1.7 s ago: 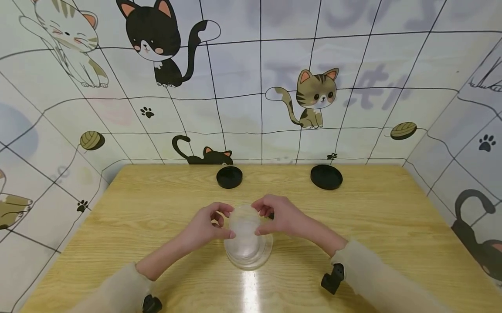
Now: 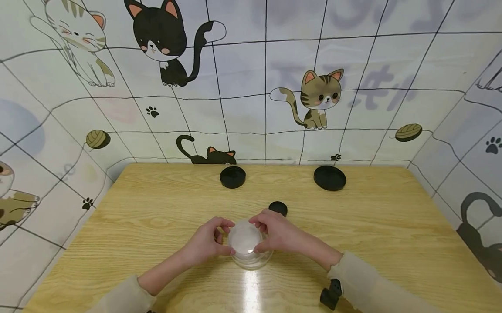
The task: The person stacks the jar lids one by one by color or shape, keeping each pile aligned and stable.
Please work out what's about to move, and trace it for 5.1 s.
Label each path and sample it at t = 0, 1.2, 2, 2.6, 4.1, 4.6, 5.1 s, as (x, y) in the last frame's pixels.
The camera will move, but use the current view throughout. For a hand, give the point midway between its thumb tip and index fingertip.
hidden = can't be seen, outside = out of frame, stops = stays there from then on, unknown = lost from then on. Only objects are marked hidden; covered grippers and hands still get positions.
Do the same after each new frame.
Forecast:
large black lid: (329, 178) (329, 178) (329, 178) (329, 178) (330, 180) (334, 181) (335, 195)
left hand: (237, 239) (257, 206) (317, 157) (317, 166) (323, 181) (326, 182) (324, 196)
right hand: (255, 238) (302, 206) (346, 173) (349, 177) (340, 184) (345, 185) (348, 197)

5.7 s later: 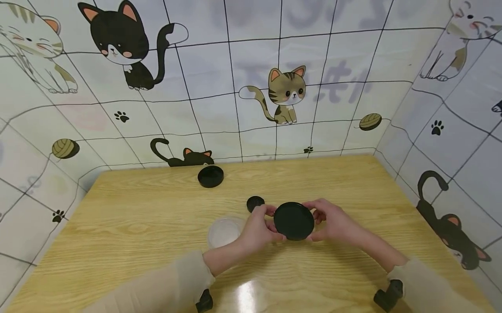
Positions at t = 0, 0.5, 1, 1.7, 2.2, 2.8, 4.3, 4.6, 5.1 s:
large black lid: (293, 221) (299, 228) (297, 229) (281, 228) stops
left hand: (285, 225) (290, 234) (289, 235) (279, 212) (224, 174) (190, 160) (203, 176) stops
right hand: (308, 223) (311, 230) (310, 232) (314, 211) (276, 179) (232, 163) (223, 175) stops

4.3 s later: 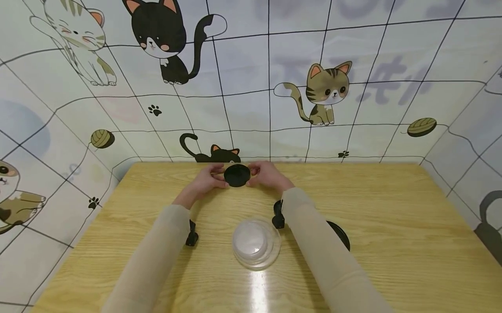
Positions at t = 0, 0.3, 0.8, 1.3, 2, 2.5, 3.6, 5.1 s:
medium black lid: (237, 175) (237, 175) (237, 173) (241, 172) (275, 186) (304, 202) (332, 232) (328, 241)
left hand: (229, 175) (232, 177) (233, 175) (236, 174) (267, 188) (295, 202) (322, 234) (316, 243)
right hand: (250, 175) (249, 175) (249, 172) (255, 171) (292, 186) (322, 203) (350, 234) (340, 244)

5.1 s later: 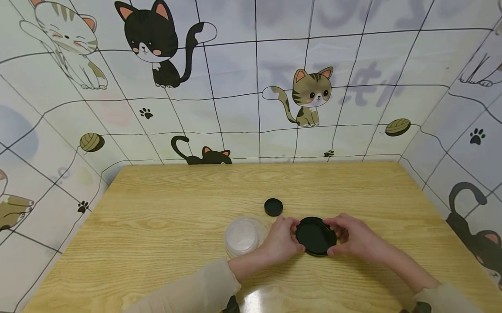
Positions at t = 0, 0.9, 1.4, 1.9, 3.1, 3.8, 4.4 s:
small black lid: (273, 207) (273, 207) (273, 207) (273, 207) (286, 201) (309, 228) (313, 234)
left hand: (305, 237) (264, 188) (264, 198) (268, 204) (284, 201) (307, 229) (309, 236)
right hand: (327, 237) (287, 196) (280, 204) (280, 206) (294, 203) (317, 228) (320, 235)

